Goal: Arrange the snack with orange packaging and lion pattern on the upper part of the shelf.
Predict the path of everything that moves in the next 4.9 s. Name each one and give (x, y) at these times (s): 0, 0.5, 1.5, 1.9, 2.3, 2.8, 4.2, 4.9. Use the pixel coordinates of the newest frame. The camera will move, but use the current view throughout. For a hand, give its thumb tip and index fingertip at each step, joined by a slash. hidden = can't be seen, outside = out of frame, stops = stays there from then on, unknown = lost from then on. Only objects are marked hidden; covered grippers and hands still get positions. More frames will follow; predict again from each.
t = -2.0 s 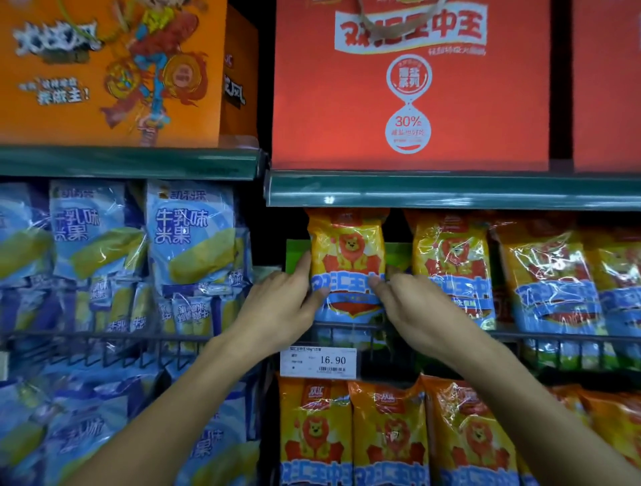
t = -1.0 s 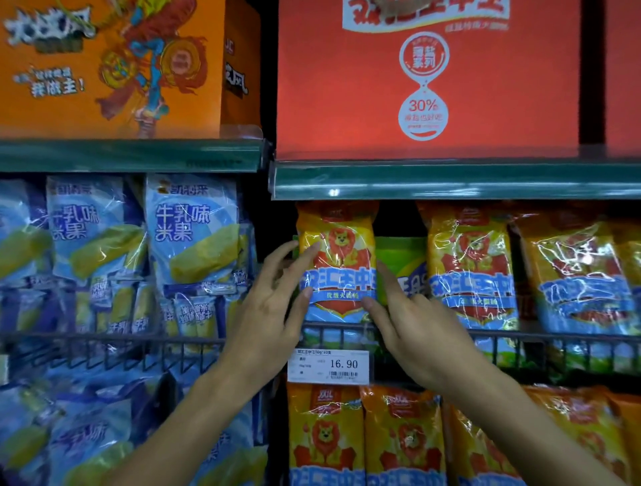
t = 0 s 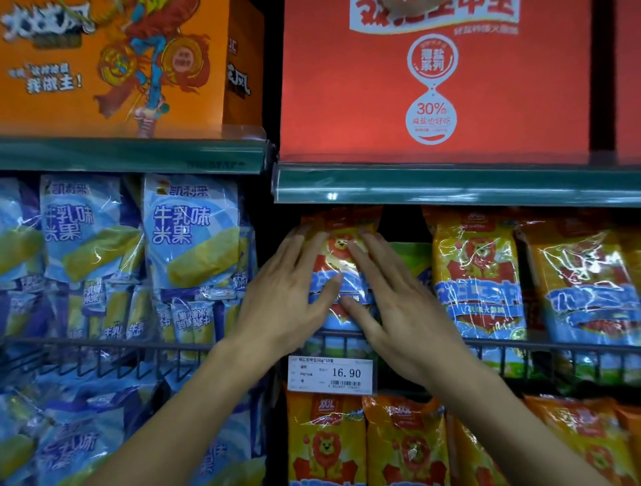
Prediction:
orange lion snack pack: (478, 288) (478, 288) (478, 288) (478, 288) (478, 288) (478, 288) (436, 281) (436, 287)
left hand: (338, 272)/(325, 229) (324, 300)/(323, 247) (323, 314)/(334, 279) (335, 325)/(344, 285) (440, 304)/(430, 255) (463, 308)/(422, 253) (411, 304)/(414, 262) (412, 311)/(414, 270)
right hand: (344, 296)/(353, 235) (358, 310)/(375, 248) (359, 306)/(368, 251) (358, 318)/(350, 277) (505, 318)/(528, 258) (512, 307)/(524, 256) (467, 297)/(476, 247) (462, 308)/(474, 251)

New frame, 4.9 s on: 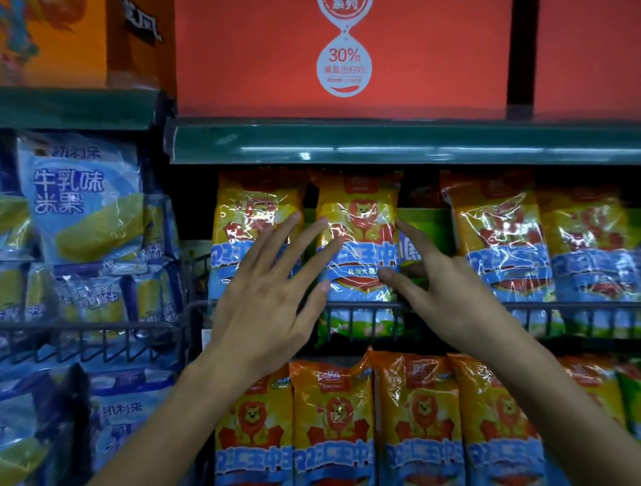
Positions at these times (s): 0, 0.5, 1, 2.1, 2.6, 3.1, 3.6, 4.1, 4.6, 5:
orange lion snack pack: (503, 258) (503, 258) (498, 252) (463, 249) (454, 250) (464, 252) (456, 251) stops
orange lion snack pack: (592, 261) (592, 261) (592, 261) (592, 261) (592, 261) (592, 261) (592, 261) (585, 259) (572, 241) (555, 252)
left hand: (327, 277)/(333, 235) (436, 277)/(434, 231) (474, 257)/(443, 212) (449, 267)/(427, 199) (438, 264)/(418, 202) (453, 291)/(446, 243) (481, 284)/(472, 254) (563, 275)/(529, 222) (558, 248)/(521, 198) (540, 260)/(509, 214)
right hand: (380, 272)/(397, 214) (523, 262)/(541, 218) (537, 274)/(541, 250) (503, 281)/(506, 224) (505, 284)/(499, 226) (496, 287)/(494, 228) (561, 290)/(544, 259) (634, 273)/(616, 228) (603, 257)/(600, 210) (587, 270)/(578, 231)

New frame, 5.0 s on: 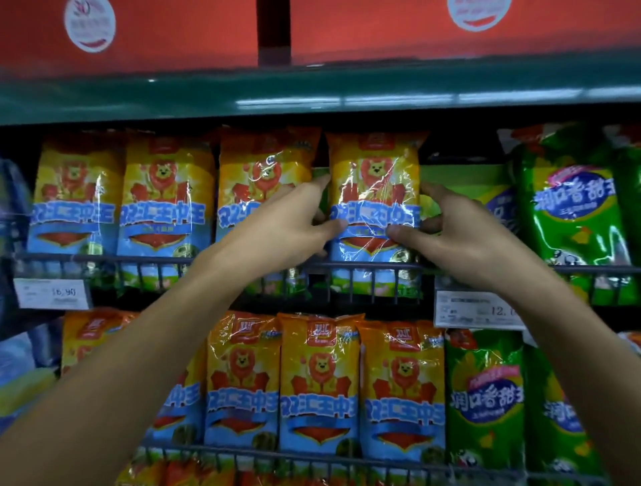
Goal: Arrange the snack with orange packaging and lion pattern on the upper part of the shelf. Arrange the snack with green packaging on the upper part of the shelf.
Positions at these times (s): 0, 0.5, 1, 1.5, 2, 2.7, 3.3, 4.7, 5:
orange lion snack pack: (375, 213) (369, 219) (365, 218) (366, 216) (363, 220) stops
green corn snack pack: (576, 212) (576, 212) (576, 212) (576, 212) (576, 212) (546, 216) (509, 214) (539, 204) (539, 204)
left hand: (347, 221)/(334, 173) (344, 229)/(348, 192) (352, 243)/(357, 197) (350, 240)/(355, 187) (352, 246)/(357, 206) (554, 227)/(524, 195) (511, 217)/(473, 183) outside outside/(593, 172)
right hand: (388, 230)/(407, 191) (379, 233)/(402, 186) (387, 240)/(384, 206) (384, 229)/(405, 190) (439, 240)/(442, 207) outside (578, 238)/(574, 186) outside outside

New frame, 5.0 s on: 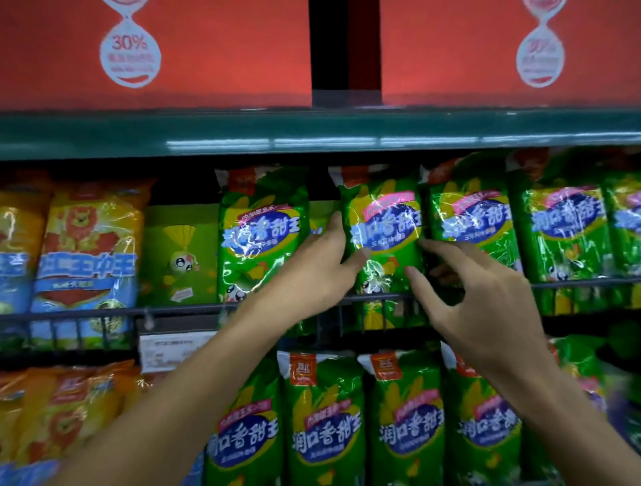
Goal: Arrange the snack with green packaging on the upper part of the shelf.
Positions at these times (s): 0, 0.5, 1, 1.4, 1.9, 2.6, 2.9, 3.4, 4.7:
green corn snack pack: (387, 246) (368, 224) (348, 246) (352, 244) stops
green corn snack pack: (475, 230) (475, 230) (475, 230) (475, 230) (475, 230) (475, 230) (475, 230) (478, 236) (459, 235)
left hand: (369, 246)/(335, 207) (346, 221)/(324, 178) (311, 258)/(319, 221) (321, 272)/(336, 226) (324, 277)/(338, 230) (325, 282)/(349, 240) (323, 276)/(348, 234) (469, 264)/(446, 205) (422, 263)/(424, 204)
right hand: (411, 272)/(423, 243) (390, 264)/(404, 214) (374, 273)/(384, 219) (377, 263)/(391, 215) (382, 264)/(383, 229) (379, 274)/(379, 234) (436, 278)/(436, 234) (518, 273)/(522, 216) (493, 270)/(487, 213)

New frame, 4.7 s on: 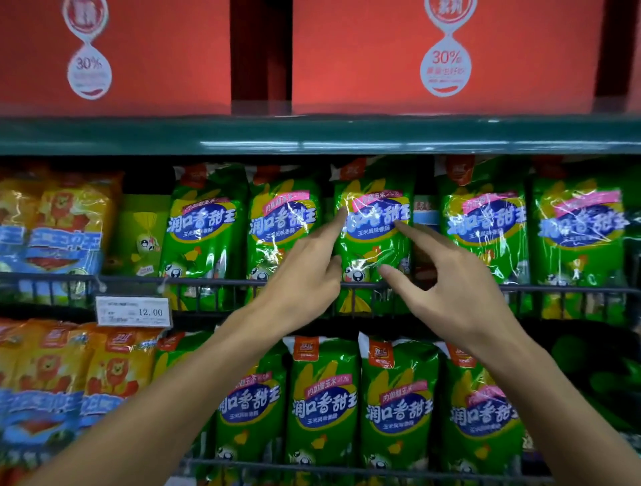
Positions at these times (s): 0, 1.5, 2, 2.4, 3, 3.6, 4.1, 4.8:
green corn snack pack: (485, 235) (486, 236) (482, 228) (483, 228) (480, 235) (478, 284) stops
left hand: (338, 258)/(344, 204) (466, 256)/(436, 203) (458, 250)/(444, 209) (455, 241)/(444, 214) (485, 273)/(486, 235) (541, 265)/(532, 236) (577, 289)/(563, 228) (581, 280)/(572, 219)
right hand: (380, 267)/(395, 215) (525, 273)/(546, 228) (540, 259)/(529, 225) (539, 253)/(529, 224) (501, 288)/(497, 242) (615, 266)/(627, 228) (612, 264)/(626, 219) (617, 262)/(635, 216)

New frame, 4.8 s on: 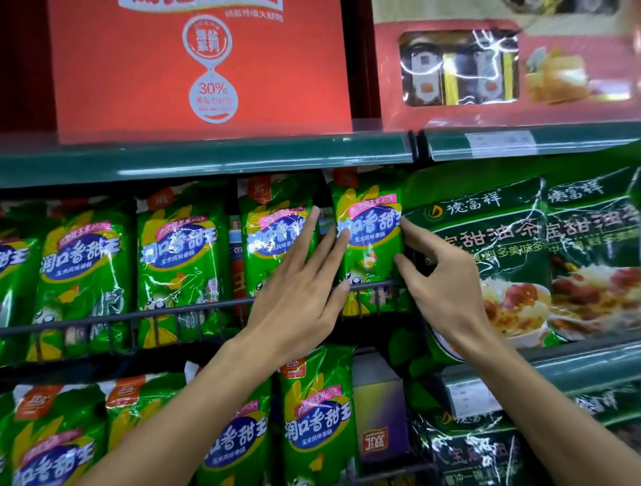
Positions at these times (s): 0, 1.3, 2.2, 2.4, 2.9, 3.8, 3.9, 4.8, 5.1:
green corn snack pack: (371, 240) (373, 274) stops
green corn snack pack: (319, 421) (319, 421) (318, 412) (320, 410) (354, 403) (371, 403) (371, 398) (372, 402) (375, 402)
left hand: (353, 278)/(345, 224) (312, 373)/(315, 325) (297, 482)/(273, 419) (303, 467)/(289, 416) (341, 458)/(324, 414) (364, 440)/(343, 422) (362, 436)/(346, 423) (365, 442)/(352, 439) (283, 467)/(275, 427)
right hand: (396, 257)/(401, 216) (385, 376)/(383, 330) (343, 454)/(347, 433) (346, 444)/(347, 430) (381, 440)/(385, 405) (387, 450)/(412, 396) (392, 442)/(412, 391) (401, 458)/(413, 414) (356, 467)/(359, 428)

